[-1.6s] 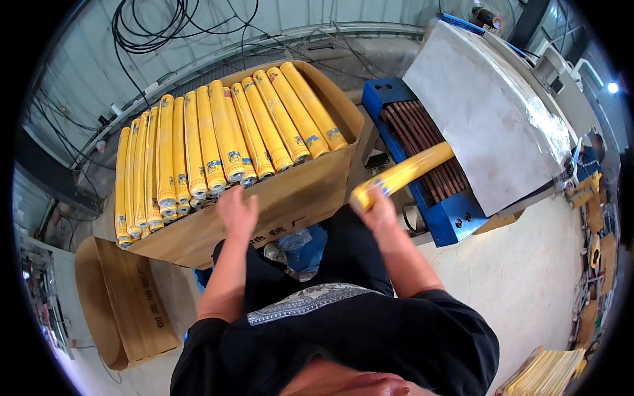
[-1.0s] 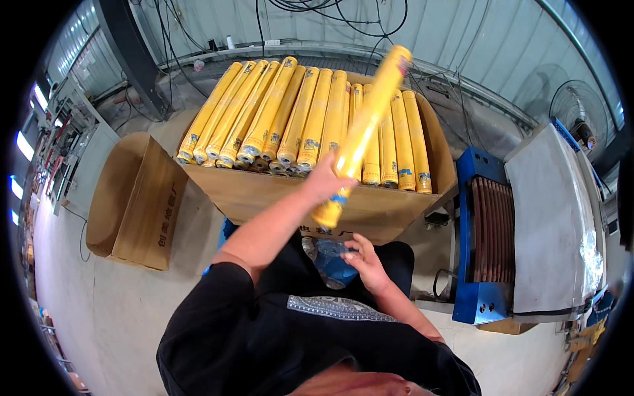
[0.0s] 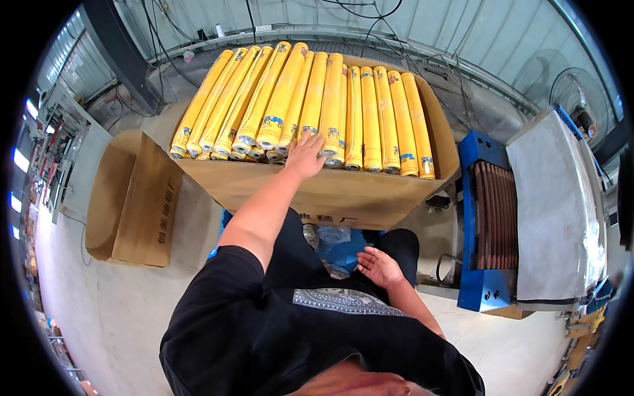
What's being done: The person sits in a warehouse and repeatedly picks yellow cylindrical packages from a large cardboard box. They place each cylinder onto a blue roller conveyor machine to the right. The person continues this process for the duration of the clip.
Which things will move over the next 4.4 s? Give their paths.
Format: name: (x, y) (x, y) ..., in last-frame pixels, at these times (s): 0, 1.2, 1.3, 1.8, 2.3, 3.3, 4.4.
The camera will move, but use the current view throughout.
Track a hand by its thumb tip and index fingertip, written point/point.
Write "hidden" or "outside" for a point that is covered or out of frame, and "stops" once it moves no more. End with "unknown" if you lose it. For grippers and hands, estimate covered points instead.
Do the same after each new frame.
right hand: (376, 249)/(367, 250) (429, 251)/(424, 251) stops

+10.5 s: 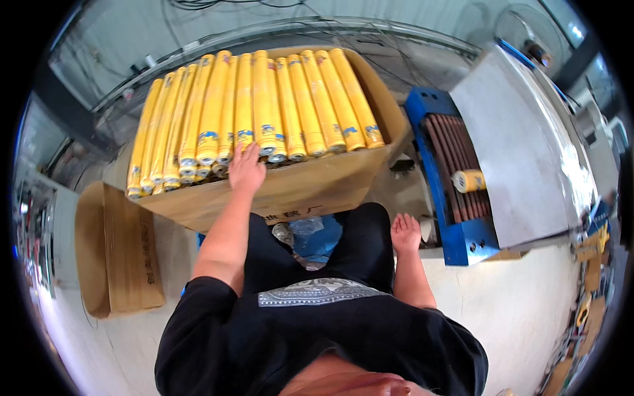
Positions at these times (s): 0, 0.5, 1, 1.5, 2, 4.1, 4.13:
yellow wrapped roll: (471, 180) (457, 180) (349, 170) (225, 102) stops
yellow wrapped roll: hidden hidden hidden (472, 179) (472, 179) (149, 127) (149, 125)
left hand: (256, 164)/(253, 146) (254, 163)/(252, 145) (355, 219)/(340, 187) (237, 137)/(235, 116) (246, 160)/(235, 140) (165, 168)/(165, 147) (164, 167)/(164, 147)
right hand: (413, 217)/(404, 214) (451, 178)/(438, 170) (324, 239)/(327, 216) (317, 244)/(314, 231) (427, 193)/(412, 191) (328, 236)/(325, 235) (329, 236)/(325, 235)

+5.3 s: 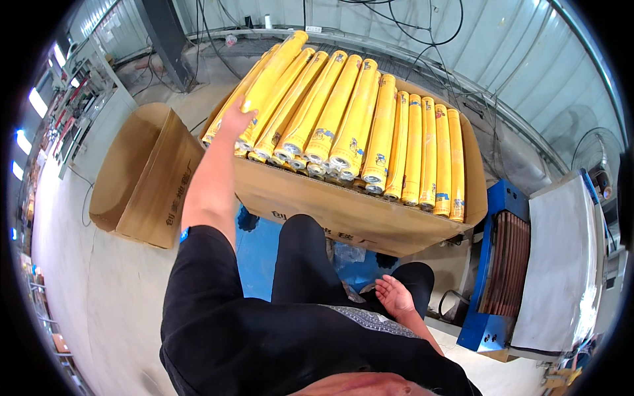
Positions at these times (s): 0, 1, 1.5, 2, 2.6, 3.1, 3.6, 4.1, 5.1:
yellow wrapped roll: (266, 81) (253, 92) (253, 92) (249, 89) (246, 87) (257, 84) stops
yellow wrapped roll: hidden hidden hidden hidden (515, 287) (515, 287) (498, 281) (450, 190) (276, 85)
left hand: (256, 111)/(243, 97) (335, 129)/(322, 112) (332, 133)/(321, 116) (196, 129)/(193, 143) (226, 111)/(206, 129) (331, 158)/(307, 135) (401, 226)/(407, 203) (411, 239)/(407, 205) (258, 108)/(256, 97)
right hand: (393, 278)/(385, 277) (390, 280)/(383, 278) (433, 276)/(426, 272) (435, 280)/(429, 278) (436, 278)/(429, 275) (497, 294)/(484, 279) (461, 263)/(460, 259) (387, 273)/(389, 253) (395, 288)/(392, 281)

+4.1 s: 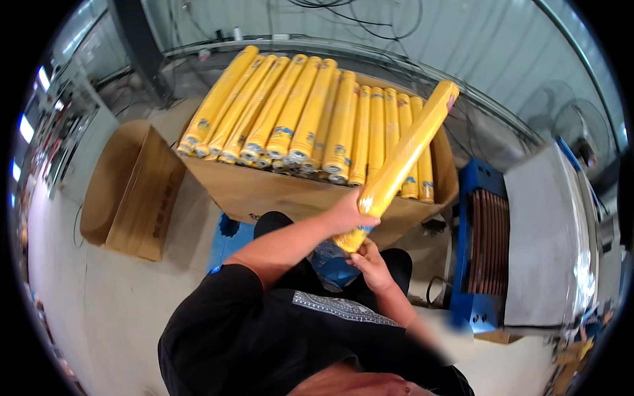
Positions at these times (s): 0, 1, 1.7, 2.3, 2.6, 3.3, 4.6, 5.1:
yellow wrapped roll: (401, 163) (240, 93) (233, 100) stops
left hand: (374, 220)/(368, 188) (223, 115)/(221, 105) (317, 147)/(317, 132) (313, 150)/(313, 135) (314, 150)/(314, 135) (313, 149)/(313, 134) (314, 152)/(314, 136) (319, 160)/(319, 143)
right hand: (354, 256)/(356, 237) (369, 273)/(367, 267) (366, 268)/(364, 262) (378, 263)/(368, 259) (382, 265)/(372, 261) (382, 266)/(370, 259) (420, 266)/(410, 256) (484, 264)/(478, 254)

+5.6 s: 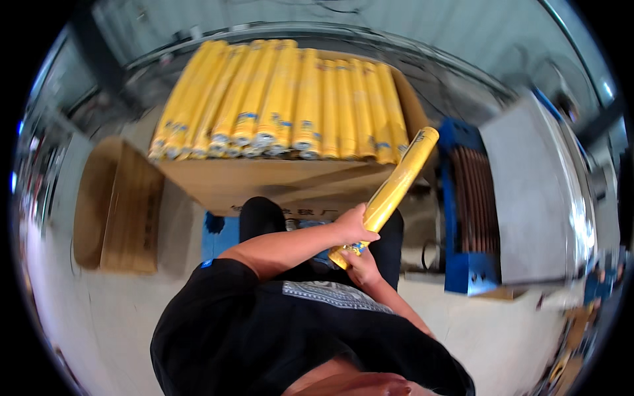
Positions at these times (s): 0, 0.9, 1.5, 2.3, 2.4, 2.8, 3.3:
yellow wrapped roll: (389, 195) (206, 89) hidden hidden hidden hidden hidden
left hand: (376, 237)/(368, 210) (206, 127)/(200, 111) (328, 126)/(326, 105) (328, 139)/(331, 130) (327, 139)/(331, 130) (324, 136)/(326, 128) (322, 133)/(326, 126)
right hand: (343, 250)/(344, 233) (354, 240)/(347, 234) (361, 269)/(374, 247) (371, 285)/(382, 275) stops

